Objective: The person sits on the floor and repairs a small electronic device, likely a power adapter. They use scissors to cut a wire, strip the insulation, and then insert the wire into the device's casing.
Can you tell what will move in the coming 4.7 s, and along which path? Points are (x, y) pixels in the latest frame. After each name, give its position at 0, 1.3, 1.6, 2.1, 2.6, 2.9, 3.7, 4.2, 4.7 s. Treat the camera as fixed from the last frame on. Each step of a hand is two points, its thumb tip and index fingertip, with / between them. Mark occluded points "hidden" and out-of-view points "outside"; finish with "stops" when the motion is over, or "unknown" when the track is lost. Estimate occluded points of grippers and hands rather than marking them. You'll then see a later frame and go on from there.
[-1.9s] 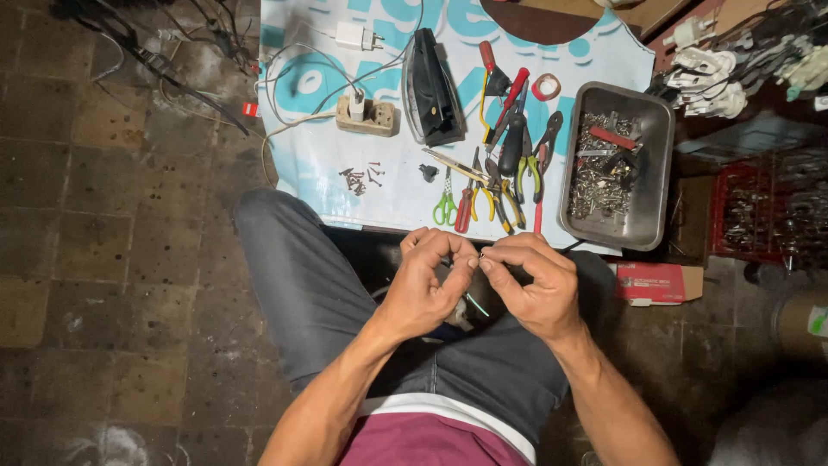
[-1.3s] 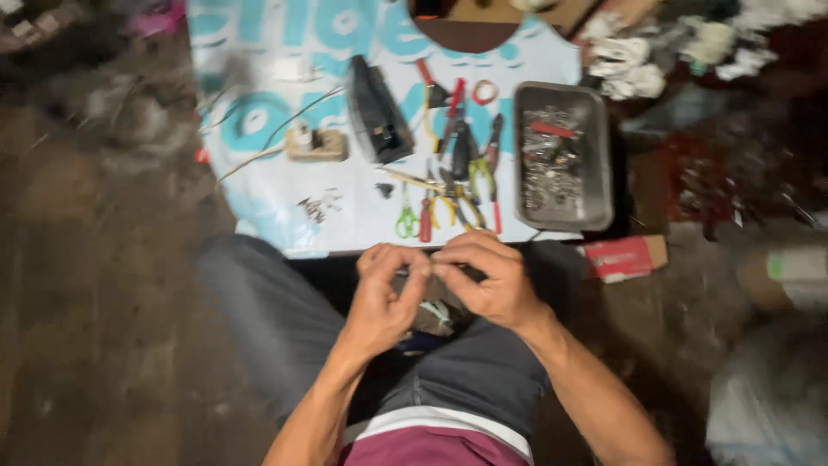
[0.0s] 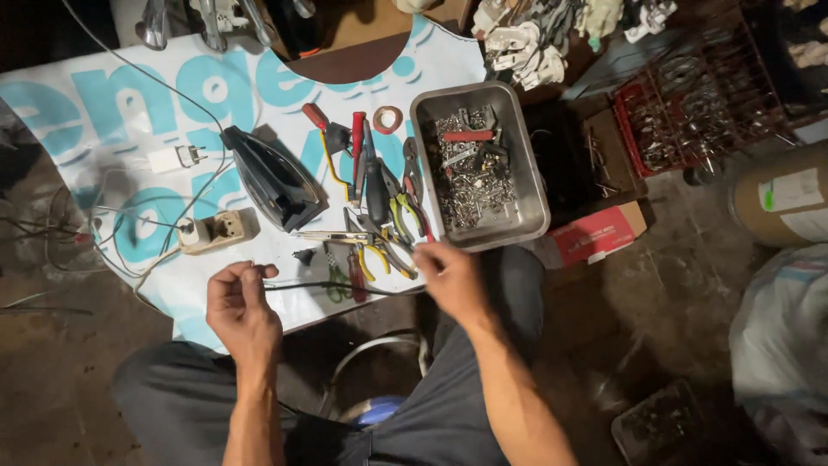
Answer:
black electrical cord: (339, 286) (352, 278) (354, 279) (359, 284) (365, 277) (370, 274) stops
flat red tool: (468, 136) (468, 136) (468, 136) (464, 134) (464, 158) (462, 181) (469, 173) stops
left hand: (250, 268)/(251, 270) (273, 286)/(259, 264) (266, 289)/(257, 273) (274, 298)/(268, 290) (281, 300)/(274, 293) (286, 294)/(280, 292) (291, 300)/(286, 294) stops
right hand: (416, 257)/(413, 250) (476, 202)/(454, 174) (486, 180)/(477, 160) (487, 162)/(472, 133) (466, 171)/(450, 165) (473, 178)/(463, 183) (504, 149)/(497, 130) (505, 129)/(499, 117) (481, 137)/(468, 110)

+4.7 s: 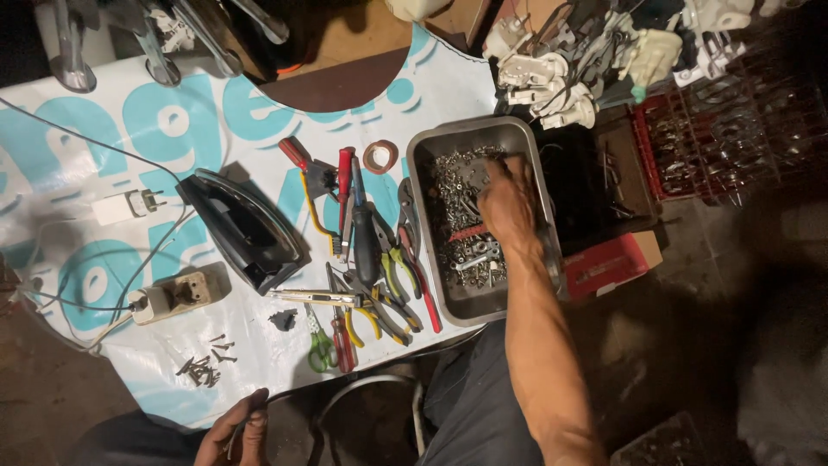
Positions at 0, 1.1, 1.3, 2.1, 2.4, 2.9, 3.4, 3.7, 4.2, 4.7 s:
black electrical cord: (362, 370) (361, 371) (360, 370) (356, 372) (318, 395) (290, 458) (223, 444) (228, 442) (249, 460) (270, 455)
left hand: (260, 408)/(258, 398) (263, 409)/(258, 399) (261, 412)/(254, 400) (260, 419)/(255, 409) (278, 426)/(272, 416) (216, 444)/(232, 432) (225, 435)/(230, 431) (221, 429)/(229, 430) (208, 433)/(215, 429) (225, 434)/(232, 437)
right hand: (490, 192)/(476, 160) (476, 182)/(468, 160) (485, 186)/(477, 158) (486, 182)/(470, 176) (523, 151)/(512, 160) (391, 272)/(371, 265) (220, 433)/(214, 434) (225, 403)/(228, 393) (288, 355)/(293, 341) (254, 353)/(259, 324)

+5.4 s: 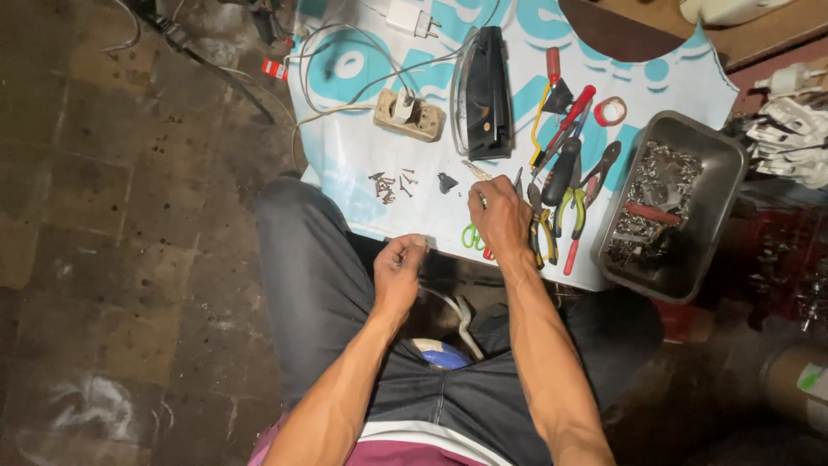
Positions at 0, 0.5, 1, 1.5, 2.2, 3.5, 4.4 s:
black electrical cord: (433, 285) (428, 244) (431, 248) (434, 249) (439, 252) (448, 253) (435, 266)
left hand: (421, 242)/(424, 244) (427, 237)/(430, 236) (432, 242)/(435, 238) (437, 244)/(441, 241) (443, 253)/(444, 233) (443, 245)/(440, 239) (432, 244)/(424, 228)
right hand: (473, 192)/(474, 193) (450, 239)/(445, 229) (442, 242)/(439, 235) (444, 242)/(442, 234) (454, 233)/(451, 229) (476, 244)/(480, 239) (478, 242)/(487, 240)

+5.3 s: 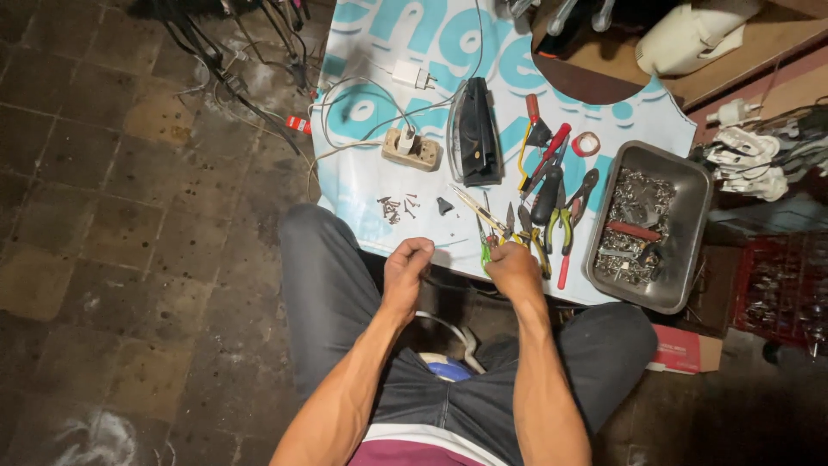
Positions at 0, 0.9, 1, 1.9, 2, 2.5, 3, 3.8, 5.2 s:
black electrical cord: (437, 281) (433, 263) (435, 268) (417, 288) (412, 288) (365, 301) (367, 302) (415, 304) (410, 265)
green-handled scissors: (486, 246) (483, 300) (479, 308) (453, 304) (450, 304) (398, 302) (401, 303) (552, 230) (548, 227)
left hand: (430, 247)/(430, 246) (443, 262)/(438, 262) (449, 262)/(443, 263) (437, 288)/(430, 291) (431, 289)/(423, 293) (387, 297)/(375, 297) (389, 296)/(378, 304) (375, 286)/(374, 287) (408, 263)/(409, 262)
right hand: (487, 265)/(489, 256) (487, 325)/(496, 287) (482, 333)/(490, 300) (463, 326)/(464, 298) (461, 325)/(460, 298) (418, 316)/(409, 293) (425, 315)/(411, 295) (541, 247)/(538, 248) (471, 243)/(473, 237)

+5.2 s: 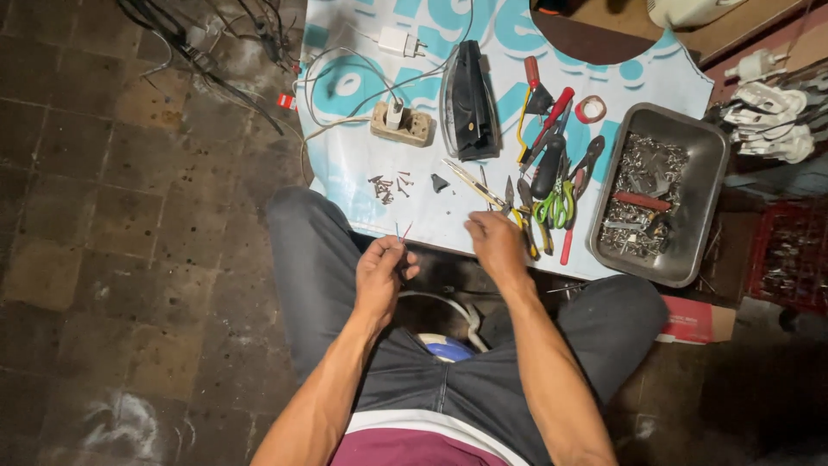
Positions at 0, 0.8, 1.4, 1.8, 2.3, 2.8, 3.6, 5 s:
black electrical cord: (401, 249) (411, 229) (415, 230) (417, 232) (421, 232) (421, 232) (425, 230) (429, 245)
left hand: (400, 247)/(400, 246) (412, 230)/(416, 225) (418, 226)/(424, 222) (420, 229)/(424, 222) (428, 229)/(429, 220) (429, 233)/(428, 227) (422, 228)/(425, 223) (427, 250)/(435, 250)
right hand: (467, 223)/(469, 216) (438, 222)/(436, 218) (432, 225)/(432, 222) (431, 227)/(431, 223) (436, 231)/(436, 219) (433, 229)/(432, 220) (439, 227)/(438, 224) (435, 242)/(437, 246)

